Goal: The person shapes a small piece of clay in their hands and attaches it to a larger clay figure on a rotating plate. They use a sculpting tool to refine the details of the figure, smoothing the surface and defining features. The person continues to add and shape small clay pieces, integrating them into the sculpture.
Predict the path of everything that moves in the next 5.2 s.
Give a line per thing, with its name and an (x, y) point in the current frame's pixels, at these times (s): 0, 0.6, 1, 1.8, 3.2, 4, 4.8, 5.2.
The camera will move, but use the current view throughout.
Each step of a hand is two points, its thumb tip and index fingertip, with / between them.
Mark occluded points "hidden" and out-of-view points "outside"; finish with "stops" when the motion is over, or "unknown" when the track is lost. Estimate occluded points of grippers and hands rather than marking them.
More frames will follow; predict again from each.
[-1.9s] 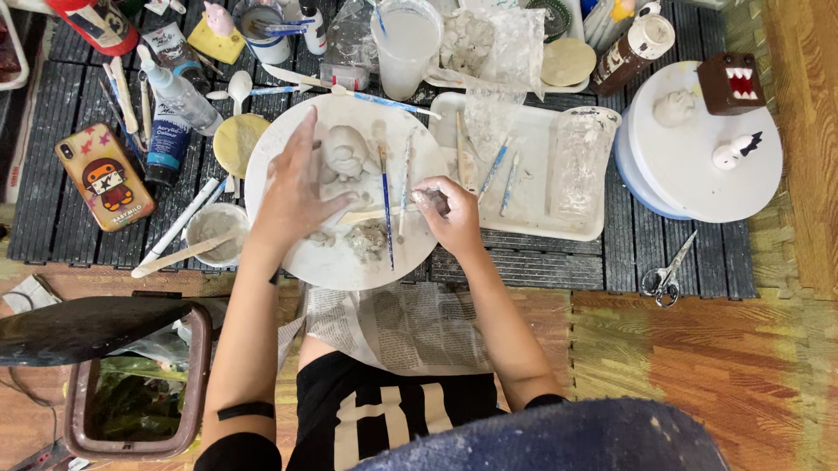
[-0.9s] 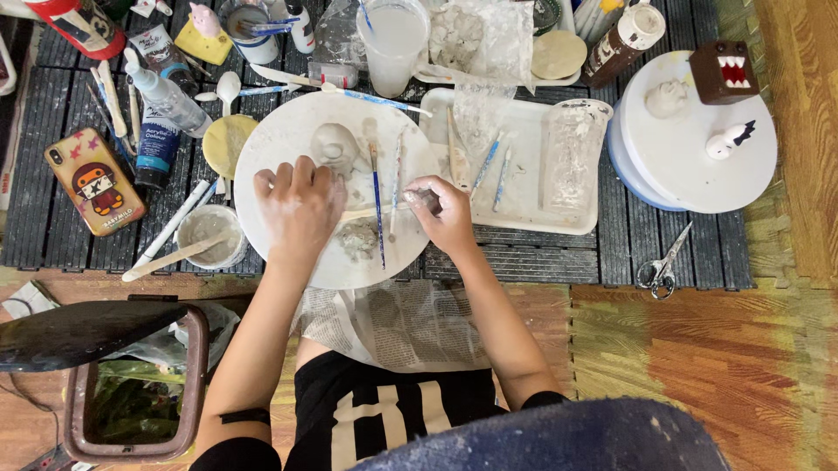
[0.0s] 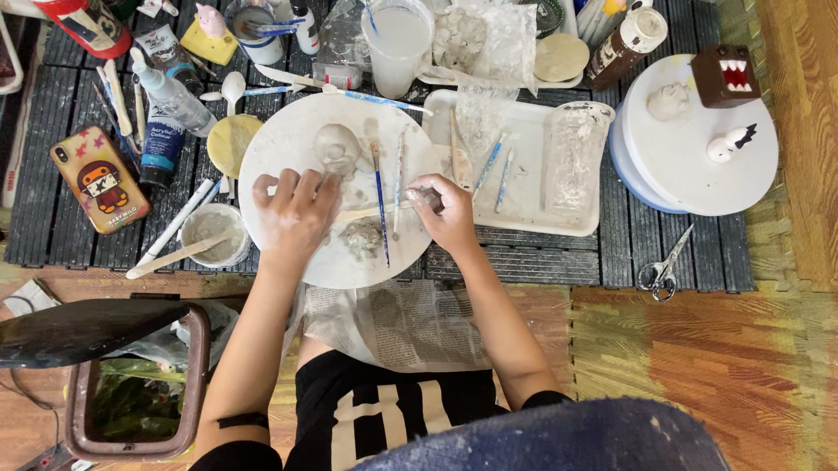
blue-handled paintbrush: (381, 203) (381, 203) (381, 203) (453, 131) (383, 169) (407, 158) (410, 167) (413, 169)
left hand: (332, 181)/(329, 181) (334, 191)/(324, 182) (334, 198)/(330, 185) (346, 200)/(307, 133) stops
right hand: (409, 192)/(412, 188) (410, 192)/(414, 188) (400, 210)/(393, 196) (454, 134)/(462, 130) (386, 165)/(386, 163) (411, 153)/(411, 151) (420, 162)/(415, 157) (424, 161)/(418, 160)

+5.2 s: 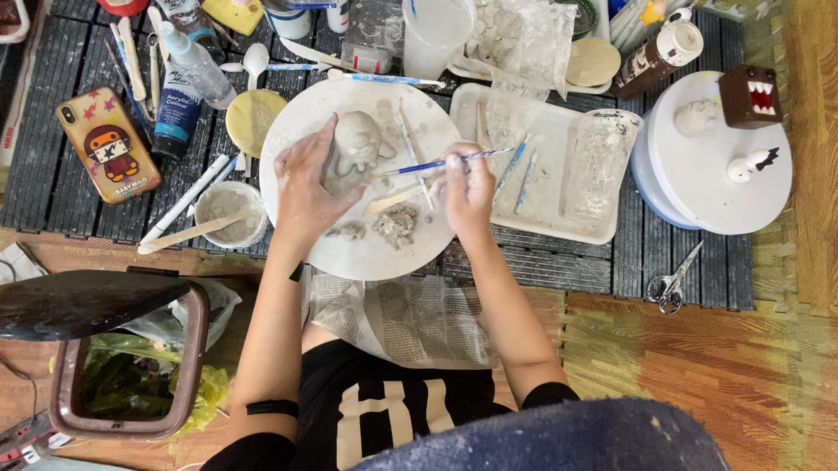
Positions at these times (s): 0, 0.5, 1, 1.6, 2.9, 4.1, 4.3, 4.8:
blue-handled paintbrush: (439, 164) (440, 173) (441, 164) (426, 167) (433, 145) (424, 145) stops
left hand: (365, 191)/(335, 117) (368, 187)/(334, 119) (370, 184)/(334, 119) (367, 191)/(334, 119) (334, 228)/(322, 197) (351, 257)/(342, 240) (349, 260)/(344, 246) (355, 257)/(334, 231)
right hand: (450, 157)/(445, 155) (448, 171)/(442, 168) (455, 160)/(449, 157) (435, 164)/(430, 162) (462, 189)/(441, 158) (371, 257)/(359, 240) (370, 258)/(358, 241) (361, 262)/(354, 245)

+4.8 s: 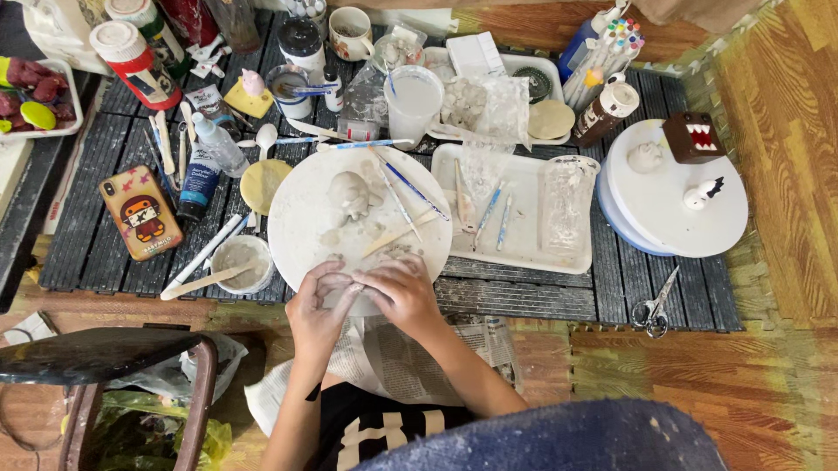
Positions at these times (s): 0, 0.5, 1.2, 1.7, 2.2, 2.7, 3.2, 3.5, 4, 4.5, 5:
small piece of grey clay: (356, 281) (421, 270) (429, 264) (433, 269) (430, 270) (423, 266) (423, 265) (423, 265) (428, 272) (402, 288) (410, 285)
left hand: (357, 285)/(338, 263) (338, 280)/(330, 268) (355, 293)/(349, 272) (333, 284)/(328, 271) (369, 237)/(336, 167) (360, 220)/(342, 162) (357, 208)/(341, 161) (348, 212)/(336, 158) (364, 281)/(359, 271) (403, 300)/(400, 281) (384, 289)/(379, 280)
right hand: (363, 290)/(356, 272) (404, 263)/(407, 262) (414, 263)/(414, 251) (417, 266)/(415, 258) (412, 268)/(411, 257) (417, 263)/(407, 255) (411, 263)/(403, 257) (412, 263)/(404, 253) (411, 269)/(410, 263) (404, 291)/(400, 288) (410, 283)/(400, 278)

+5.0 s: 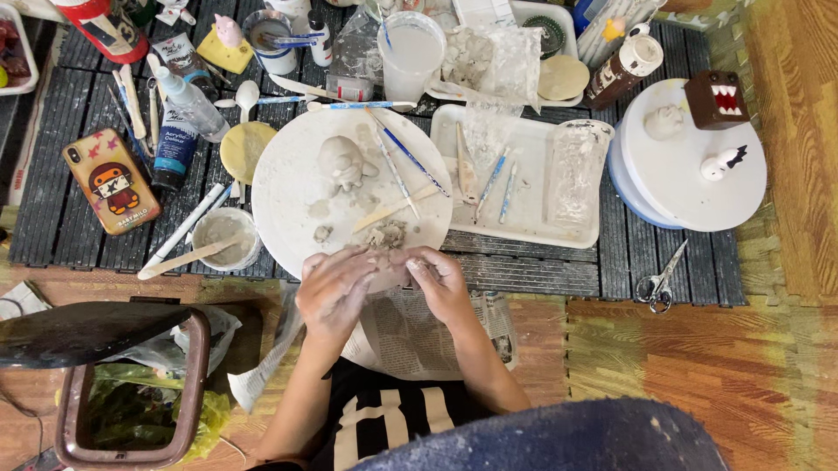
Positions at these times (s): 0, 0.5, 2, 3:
small piece of grey clay: (407, 267) (407, 271) (405, 246) (412, 276)
left hand: (379, 274)/(374, 265) (393, 273)/(385, 262) (359, 255)/(351, 239) (385, 294)/(343, 230)
right hand: (408, 264)/(397, 258) (397, 276)/(391, 259) (397, 240)/(397, 231) (380, 273)/(379, 259)

